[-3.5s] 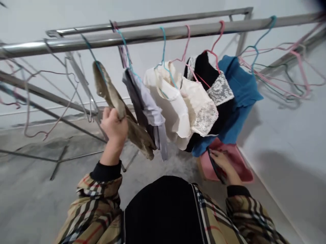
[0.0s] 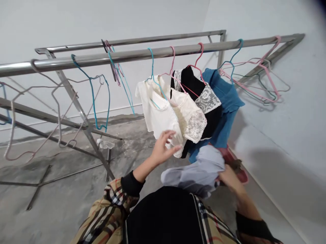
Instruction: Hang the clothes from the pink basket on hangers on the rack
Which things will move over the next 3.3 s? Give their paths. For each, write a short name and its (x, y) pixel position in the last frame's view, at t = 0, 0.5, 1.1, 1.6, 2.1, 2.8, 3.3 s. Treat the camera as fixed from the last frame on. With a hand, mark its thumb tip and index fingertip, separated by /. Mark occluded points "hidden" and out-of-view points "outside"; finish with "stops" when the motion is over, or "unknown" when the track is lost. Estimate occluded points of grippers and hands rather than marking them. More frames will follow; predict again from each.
lavender-grey shirt: (199, 171) (216, 163) (237, 155) stops
plain white top: (159, 115) (162, 109) (158, 116) (171, 145) (210, 163) (248, 158) (248, 158)
cream lace top: (188, 117) (188, 117) (188, 117) (188, 117) (188, 117) (179, 105) (180, 106)
light turquoise hanger: (154, 83) (154, 83) (158, 95) (158, 81) stops
left hand: (181, 147)/(177, 133) (180, 119)/(170, 122) (165, 133)/(168, 137) (172, 149)/(176, 150) (202, 134)/(192, 116) (197, 110)/(191, 107) (196, 121)/(189, 116)

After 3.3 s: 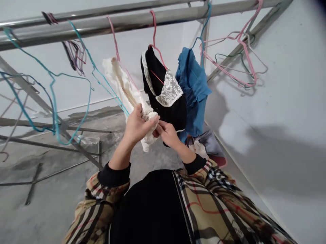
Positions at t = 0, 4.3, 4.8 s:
cream lace top: (133, 102) hidden (198, 151)
left hand: (156, 117)/(149, 111) (188, 169)/(188, 166) (188, 167)/(184, 168)

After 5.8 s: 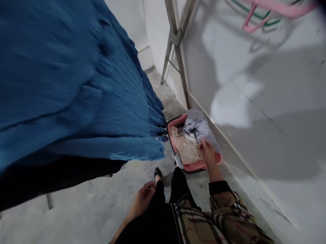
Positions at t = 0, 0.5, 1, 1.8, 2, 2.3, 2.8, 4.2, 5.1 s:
black top with white lace collar: (51, 180) (51, 180) outside outside outside hidden hidden (60, 232) hidden
left hand: (156, 189)/(155, 183) (55, 217)/(64, 202) unknown
right hand: (203, 141)/(200, 139) (173, 152)/(171, 147) outside unknown

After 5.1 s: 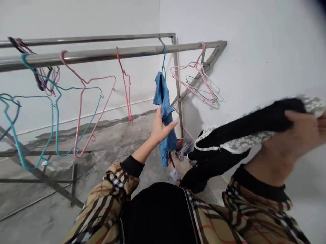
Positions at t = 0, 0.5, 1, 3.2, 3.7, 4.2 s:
black top with white lace collar: (239, 139) (197, 154) (179, 160) stops
blue ruffled dress: (165, 115) (169, 119) (169, 119) (164, 128) (173, 120) (126, 204)
blue hanger: (164, 69) (164, 69) (164, 69) (162, 72) (179, 75) (104, 171)
left hand: (177, 122)/(163, 105) (176, 104)/(165, 95) (181, 105)/(174, 106) (177, 97)/(169, 89) (170, 104)/(171, 101) (106, 215)/(114, 203)

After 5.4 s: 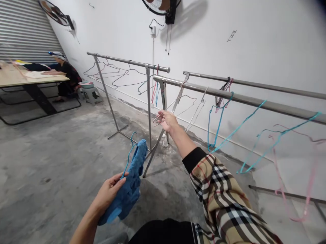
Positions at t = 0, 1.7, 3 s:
blue ruffled dress: (127, 186) (171, 137) (174, 134)
blue hanger: (131, 149) (178, 97) hidden
light pink hanger: (295, 176) outside hidden
light turquoise hanger: (273, 146) outside hidden
turquoise hanger: (237, 130) outside hidden
dark teal hanger: (216, 125) (313, 149) hidden
white hanger: (198, 112) (316, 156) hidden
dusty pink hanger: (176, 105) (310, 142) hidden
left hand: (129, 178)/(130, 173) (170, 131)/(164, 117) outside
right hand: (160, 106)/(159, 106) outside outside

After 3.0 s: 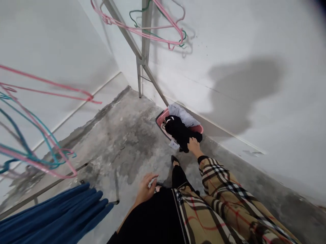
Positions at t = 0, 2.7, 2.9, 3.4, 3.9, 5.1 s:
black top with white lace collar: (182, 133) outside outside outside outside outside
left hand: (155, 179)/(158, 176) outside outside outside outside outside
right hand: (189, 144)/(190, 138) outside outside/(53, 232) outside/(64, 241) (65, 233)/outside unknown

